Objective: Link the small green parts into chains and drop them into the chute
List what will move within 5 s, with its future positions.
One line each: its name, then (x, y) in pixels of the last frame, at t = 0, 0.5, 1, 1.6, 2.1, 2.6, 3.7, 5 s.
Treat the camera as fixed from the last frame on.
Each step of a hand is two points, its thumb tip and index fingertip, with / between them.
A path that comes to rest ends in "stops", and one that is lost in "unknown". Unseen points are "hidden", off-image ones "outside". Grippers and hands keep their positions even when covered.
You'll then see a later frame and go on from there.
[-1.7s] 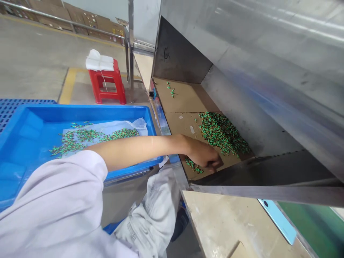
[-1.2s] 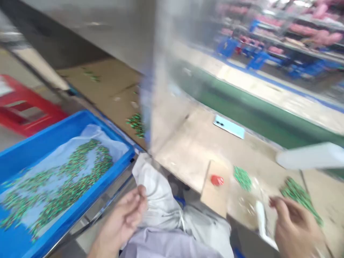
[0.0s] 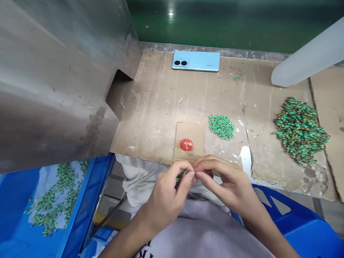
handful of green and gold parts: (180, 177) (169, 158) (160, 167) (156, 169) (157, 171) hidden (165, 182) (169, 182)
small green part: hidden (200, 141) (193, 146) (191, 147) (192, 146) hidden (189, 181) (191, 186)
left hand: (191, 172)/(195, 177) (172, 155)/(178, 155) (178, 162)/(177, 162) (173, 164)/(172, 162) (174, 164)/(173, 164) (185, 169)/(186, 172) (194, 184)/(189, 179) (197, 194)/(188, 185)
right hand: (196, 172)/(196, 178) (201, 143)/(200, 145) (195, 147)/(194, 148) (193, 147)/(192, 149) (194, 148)/(193, 149) (208, 149)/(205, 149) (191, 178)/(189, 182) (193, 186)/(189, 188)

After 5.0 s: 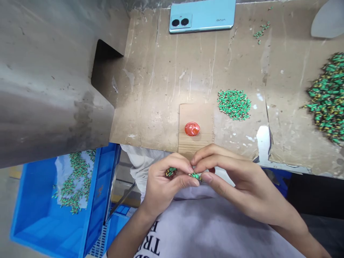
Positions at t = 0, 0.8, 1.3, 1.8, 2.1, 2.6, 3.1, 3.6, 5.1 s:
handful of green and gold parts: (170, 172) (164, 176) (164, 180) (163, 182) (164, 183) (166, 184) (168, 185) (169, 183) (170, 179)
small green part: (197, 176) (193, 182) (195, 184) (194, 186) (195, 188) (197, 180) (195, 179) (195, 177) (201, 181)
left hand: (204, 185)/(194, 175) (205, 198)/(188, 183) (211, 203)/(190, 186) (211, 199)/(190, 188) (209, 196)/(191, 191) (203, 186)/(196, 179) (192, 180)/(197, 180) (191, 178)/(195, 179) (205, 186)/(198, 185)
right hand: (200, 176)/(194, 180) (198, 184)/(197, 189) (199, 186)/(200, 191) (198, 187)/(196, 193) (198, 187)/(193, 191) (204, 180)/(198, 188) (205, 181)/(198, 187) (203, 180)/(198, 189) (201, 184)/(199, 187)

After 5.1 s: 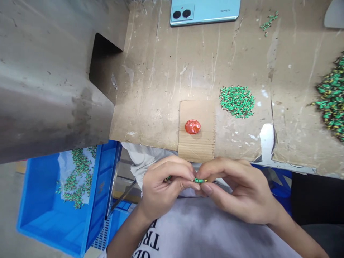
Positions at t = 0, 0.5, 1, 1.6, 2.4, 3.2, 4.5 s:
handful of green and gold parts: (168, 178) (173, 184) (157, 159) (168, 160) (179, 162) (173, 173) (176, 151)
small green part: hidden hidden hidden hidden (254, 109) hidden (200, 125)
left hand: (204, 186)/(196, 185) (194, 176)/(195, 188) (163, 148)/(155, 137) (167, 145)/(181, 144) (186, 161)/(190, 168) (188, 160)/(192, 161) (175, 143)/(179, 150)
right hand: (200, 184)/(198, 187) (204, 193)/(203, 193) outside (248, 115)/(245, 118) (257, 112)/(250, 109) (213, 155)/(209, 153) (206, 126)/(203, 128)

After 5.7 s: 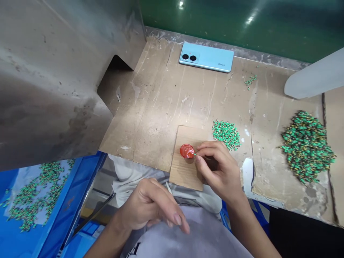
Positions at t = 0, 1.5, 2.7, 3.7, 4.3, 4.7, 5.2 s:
small green part: (196, 154) (209, 158) (208, 189) (188, 199) (189, 204) (188, 204) (186, 204)
left hand: (178, 214)/(183, 223) (186, 191)/(189, 189) (193, 200)/(192, 194) (189, 200)/(191, 195) (192, 201)/(193, 199) (190, 201)/(190, 202) (186, 206)/(183, 201)
right hand: (197, 155)/(196, 157) (212, 160)/(211, 162) (210, 188)/(208, 193) (190, 196)/(189, 201) (193, 199)/(190, 205) (194, 203)/(186, 206) (186, 208)/(186, 206)

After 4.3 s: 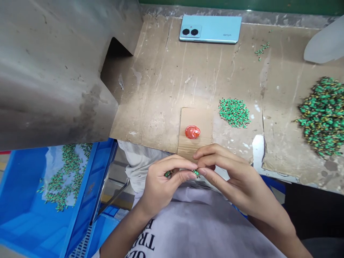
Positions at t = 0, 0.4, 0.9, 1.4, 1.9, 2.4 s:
small green part: (197, 173) (196, 174) (193, 173) (194, 176) (193, 178) (191, 187)
left hand: (199, 172)/(200, 169) (197, 172)/(197, 172) (193, 175)/(191, 170) (196, 180)/(193, 176) (196, 183)/(188, 178) (203, 194)/(189, 188)
right hand: (200, 169)/(197, 174) (201, 172)/(193, 175) (194, 177)/(193, 173) (193, 179)/(192, 177) (193, 182)/(191, 180) (196, 189)/(192, 196)

